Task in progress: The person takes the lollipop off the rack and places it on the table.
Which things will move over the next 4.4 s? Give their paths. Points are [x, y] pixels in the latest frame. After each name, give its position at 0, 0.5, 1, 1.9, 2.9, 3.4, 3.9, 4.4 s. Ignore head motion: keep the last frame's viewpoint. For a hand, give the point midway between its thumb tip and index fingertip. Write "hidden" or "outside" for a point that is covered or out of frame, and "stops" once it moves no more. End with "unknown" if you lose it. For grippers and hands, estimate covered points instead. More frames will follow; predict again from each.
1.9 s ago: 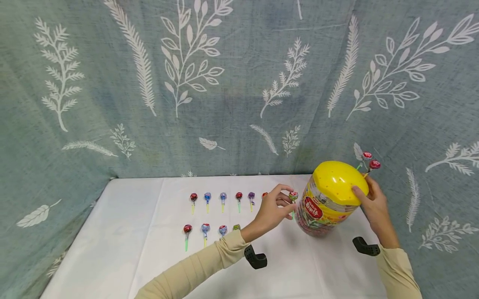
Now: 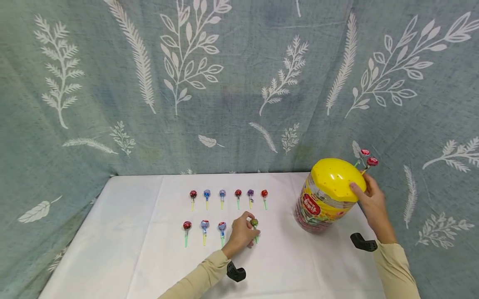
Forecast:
left hand: [249, 224] [255, 215] [266, 196] [303, 166] [334, 151] [346, 153] [354, 154] [353, 147]

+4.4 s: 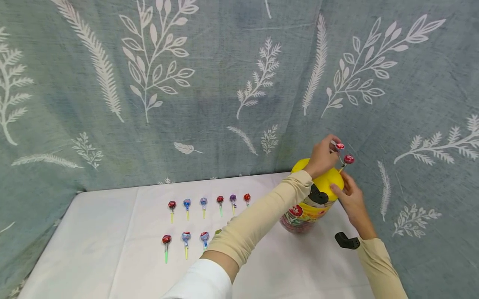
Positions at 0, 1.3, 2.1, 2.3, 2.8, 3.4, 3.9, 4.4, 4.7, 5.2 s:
blue lollipop with green stick: [340, 147] [296, 156] [269, 189] [265, 195] [257, 212] [253, 223] [250, 226] [249, 227] [250, 228] [250, 231]
left hand: [329, 147] [289, 156] [265, 189] [261, 195] [252, 211] [249, 222] [246, 226] [245, 227] [245, 227] [246, 219]

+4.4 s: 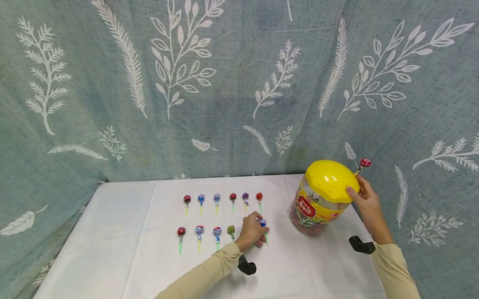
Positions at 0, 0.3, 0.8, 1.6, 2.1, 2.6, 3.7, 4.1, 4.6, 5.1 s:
red lollipop with yellow stick: [365, 164] [365, 164] [365, 164] [365, 164] [365, 164] [365, 164] [365, 164] [364, 162] [365, 153] [339, 146]
left hand: [257, 224] [257, 224] [259, 216] [278, 198] [295, 183] [312, 171] [349, 160] [355, 163] [355, 153] [334, 148]

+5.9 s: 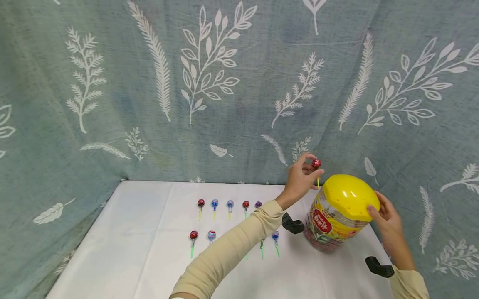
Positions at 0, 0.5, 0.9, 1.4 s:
red lollipop with yellow stick: [317, 164] [300, 184] [290, 202] [287, 213]
left hand: [312, 166] [295, 184] [284, 202] [280, 214]

